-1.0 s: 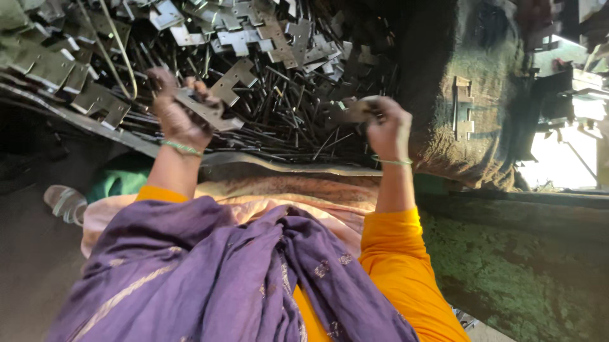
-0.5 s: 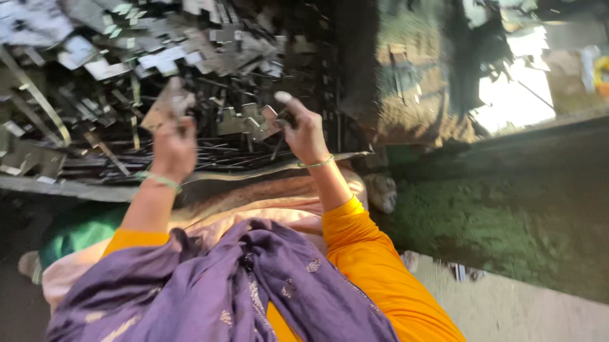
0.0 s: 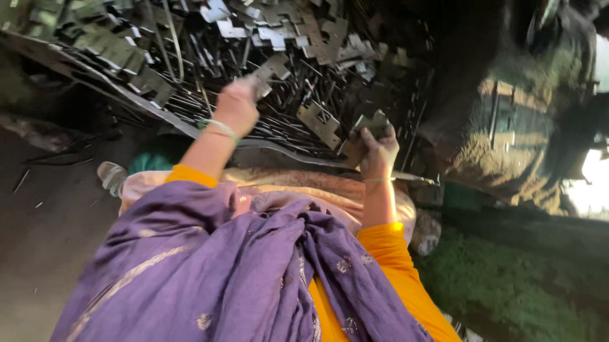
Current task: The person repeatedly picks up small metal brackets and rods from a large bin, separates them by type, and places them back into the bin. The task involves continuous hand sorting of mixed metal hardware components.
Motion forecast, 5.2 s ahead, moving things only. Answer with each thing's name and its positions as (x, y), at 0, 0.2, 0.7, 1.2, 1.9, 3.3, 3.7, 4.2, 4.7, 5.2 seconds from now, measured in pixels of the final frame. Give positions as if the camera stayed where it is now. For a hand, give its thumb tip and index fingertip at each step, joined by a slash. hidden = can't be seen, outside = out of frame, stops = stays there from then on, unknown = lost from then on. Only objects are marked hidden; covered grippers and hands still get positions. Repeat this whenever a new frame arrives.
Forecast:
notched metal hinge plate: (257, 88) (251, 111) (271, 132) (402, 120) (517, 131) hidden hidden hidden hidden hidden
notched metal hinge plate: (369, 130) (363, 135) (340, 112) (406, 100) (529, 127) hidden hidden hidden hidden hidden
U-shaped bent metal rod: (167, 43) (167, 43) (167, 43) (167, 43) (163, 10) (208, 92) (271, 105) (276, 57) (304, 78) (304, 78)
left hand: (250, 91)/(258, 84) (247, 108)/(248, 97) (274, 114)/(288, 109) (274, 124)/(264, 91) (222, 88)/(201, 54) (175, 112)/(190, 115) (230, 120)/(245, 124) (263, 91)/(262, 80) (250, 134)/(252, 116) (351, 206)/(358, 190)
right hand: (365, 131)/(376, 120) (364, 138)/(368, 128) (334, 138)/(339, 113) (415, 137)/(414, 128) (379, 144)/(385, 135) (370, 135)/(372, 131) (368, 133)/(370, 129) (370, 126)/(373, 122) (379, 133)/(382, 132) (377, 140)/(378, 141)

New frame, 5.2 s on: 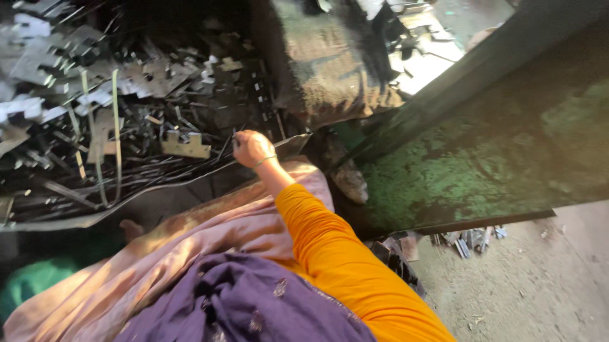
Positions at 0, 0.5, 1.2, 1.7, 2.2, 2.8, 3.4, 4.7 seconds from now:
U-shaped bent metal rod: (103, 138) (103, 138) (103, 138) (84, 106) (105, 84) (251, 75) (255, 54) (220, 113)
left hand: (196, 226)/(196, 207) (245, 173)/(246, 156) (32, 153)/(17, 130) (109, 163)/(104, 154) (167, 154)/(165, 148) (49, 164)/(29, 146) (50, 168)/(45, 162) (53, 171)/(53, 171)
right hand: (232, 140)/(235, 140) (228, 138)/(231, 142) (229, 125)/(230, 122) (225, 133)/(226, 129) (200, 170)/(192, 134) (246, 110)/(268, 83) (265, 78)/(274, 68) (251, 136)/(247, 124)

